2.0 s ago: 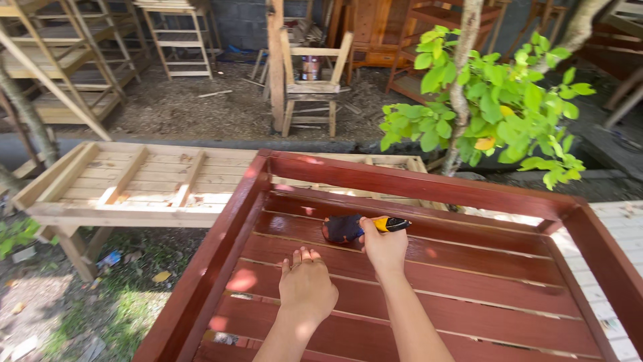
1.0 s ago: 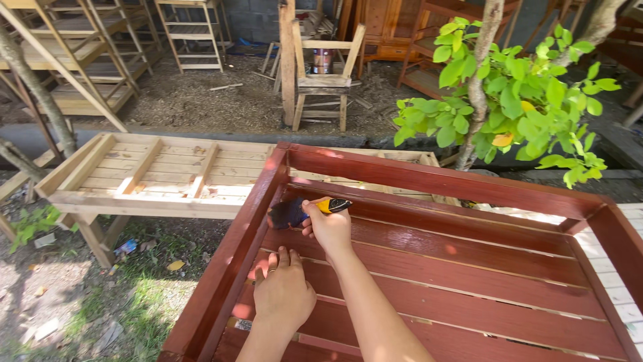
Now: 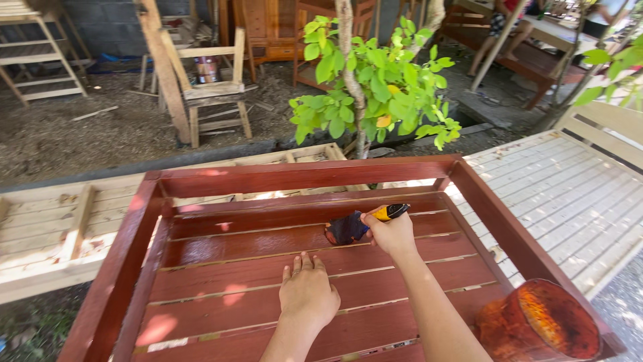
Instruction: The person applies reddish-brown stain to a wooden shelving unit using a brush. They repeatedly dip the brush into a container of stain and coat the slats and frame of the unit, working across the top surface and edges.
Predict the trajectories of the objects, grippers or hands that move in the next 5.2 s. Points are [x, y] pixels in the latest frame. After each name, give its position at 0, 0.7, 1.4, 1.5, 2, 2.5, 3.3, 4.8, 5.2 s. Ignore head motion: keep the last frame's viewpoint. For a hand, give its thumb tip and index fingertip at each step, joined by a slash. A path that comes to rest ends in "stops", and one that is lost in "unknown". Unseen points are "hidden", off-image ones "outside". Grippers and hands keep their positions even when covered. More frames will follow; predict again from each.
paintbrush with yellow and black handle: [365, 221] [449, 219] [432, 224] [423, 224] [460, 239] outside [537, 286] [574, 279] [538, 302]
red-stained plastic stain container: [537, 324] [537, 324] [537, 324] [537, 324] [537, 324] [537, 324] [537, 324] [526, 315] [477, 325]
left hand: [325, 285]/[311, 256] [368, 284]/[353, 255] [359, 286]/[346, 256] [358, 284]/[346, 254] [387, 276]/[377, 239] [448, 292]/[430, 255] [448, 301]/[437, 256] [543, 360]/[495, 291] outside/[443, 306]
right hand: [363, 216]/[365, 220] [445, 214]/[458, 214] [431, 242]/[433, 213] [420, 231]/[423, 215] [456, 229]/[464, 229] outside [526, 284]/[549, 299] [579, 268]/[578, 284] [547, 285]/[536, 288]

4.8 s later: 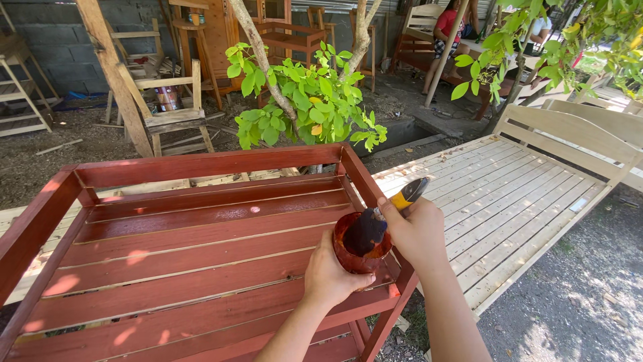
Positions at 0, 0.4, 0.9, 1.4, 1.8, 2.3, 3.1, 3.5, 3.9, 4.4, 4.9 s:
paintbrush with yellow and black handle: [384, 211] [341, 223] [250, 302] [269, 351] [295, 293] [394, 254] [380, 238] [280, 218] [157, 226] [127, 219] [129, 220]
red-stained plastic stain container: [361, 246] [310, 257] [161, 359] outside [175, 350] [312, 269] [344, 260] [326, 249] stops
left hand: [373, 280]/[344, 233] [324, 291]/[291, 243] outside/[168, 322] outside/[177, 354] outside/[171, 321] [335, 296]/[298, 254] [370, 292]/[326, 243] [245, 291]/[216, 255] [132, 299]/[110, 273] [126, 286]/[106, 269] [126, 280]/[105, 267]
right hand: [382, 200]/[391, 216] [339, 206]/[344, 215] [256, 291]/[259, 296] [271, 334]/[275, 340] [322, 285]/[315, 294] [423, 255]/[409, 257] [401, 234]/[392, 238] [294, 209]/[290, 217] [163, 215]/[159, 225] [127, 207]/[127, 220] [128, 208]/[136, 220]

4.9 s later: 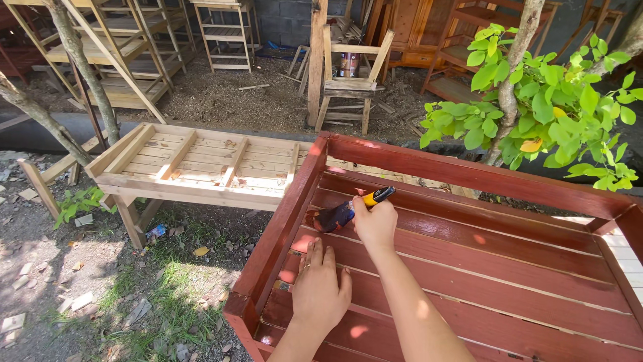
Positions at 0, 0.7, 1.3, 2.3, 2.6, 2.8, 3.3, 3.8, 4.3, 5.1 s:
paintbrush with yellow and black handle: [353, 207] [470, 240] [524, 246] [642, 275] outside [642, 293] [526, 257] [418, 224] [504, 252] outside
left hand: [343, 271]/[325, 247] [420, 290]/[400, 261] [455, 296]/[437, 267] [561, 327]/[551, 284] [563, 341]/[553, 300] [549, 332]/[535, 292] [479, 314]/[461, 275] [418, 300]/[399, 264] [443, 311]/[424, 273] [515, 333]/[503, 293]
right hand: [356, 196]/[357, 209] [475, 227]/[482, 240] [521, 235]/[536, 242] [627, 266]/outside [639, 281]/outside [624, 285]/[642, 300] [510, 250]/[522, 254] [409, 219]/[413, 223] [505, 248]/[500, 248] outside

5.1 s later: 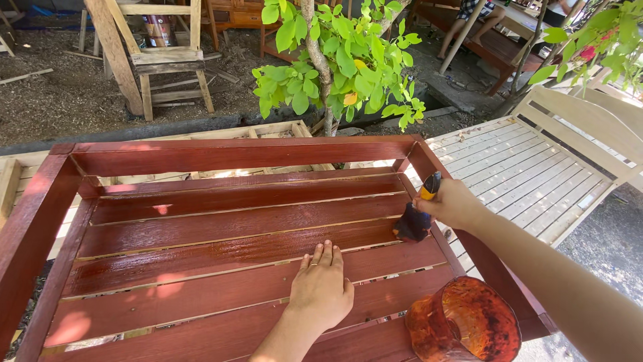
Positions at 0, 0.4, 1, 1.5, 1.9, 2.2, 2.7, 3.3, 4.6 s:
paintbrush with yellow and black handle: [422, 204] [416, 204] [400, 211] [420, 212] [426, 207] [431, 201] [427, 217] [426, 216] [390, 201]
left hand: [343, 280]/[331, 246] [347, 275]/[336, 242] [357, 274]/[344, 242] [370, 270]/[359, 238] [373, 266]/[361, 234] [372, 263]/[361, 232] [374, 262]/[362, 230] [362, 274]/[351, 242] [335, 282]/[319, 247]
right hand: [417, 204]/[422, 204] [410, 209]/[422, 207] [393, 212]/[397, 209] [412, 211]/[420, 208] [420, 207]/[424, 208] [423, 199]/[429, 200] [420, 218]/[423, 220] [417, 215]/[422, 216] [389, 193]/[392, 198]

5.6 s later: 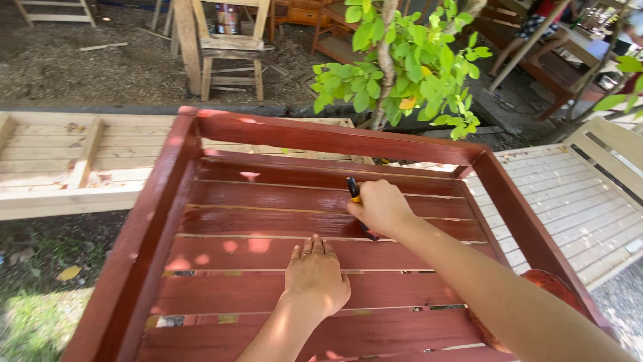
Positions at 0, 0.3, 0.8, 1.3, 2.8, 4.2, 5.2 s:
paintbrush with yellow and black handle: [360, 205] [314, 197] [259, 192] [315, 212] [261, 180] [217, 192] [326, 206]
left hand: [338, 275]/[321, 240] [292, 277]/[272, 242] [275, 286]/[260, 252] [276, 278]/[267, 274] [239, 284]/[246, 251] [231, 285]/[229, 247] [240, 282]/[224, 250]
right hand: [351, 204]/[365, 210] [306, 201]/[319, 202] [249, 188]/[261, 192] [322, 214]/[318, 202] [261, 172]/[260, 173] [216, 180]/[218, 183] [327, 200]/[330, 202]

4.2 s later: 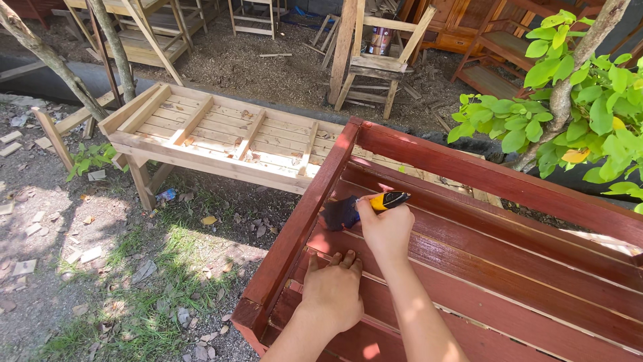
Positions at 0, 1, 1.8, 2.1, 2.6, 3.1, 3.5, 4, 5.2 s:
paintbrush with yellow and black handle: [362, 206] [462, 254] [402, 226] [412, 223] [425, 239] [376, 197] [416, 228] [581, 300] outside
left hand: [349, 296]/[353, 258] [356, 297]/[348, 260] [360, 292]/[349, 265] [363, 295]/[348, 271] [363, 293]/[349, 272] [360, 297]/[348, 263] [368, 291]/[350, 267] [460, 342]/[443, 297] outside
right hand: [364, 196]/[364, 199] [466, 248]/[468, 251] [401, 235]/[398, 222] [412, 233]/[409, 219] [426, 253]/[424, 240] [379, 190]/[376, 189] [421, 220]/[417, 222] [575, 293]/[595, 307] outside

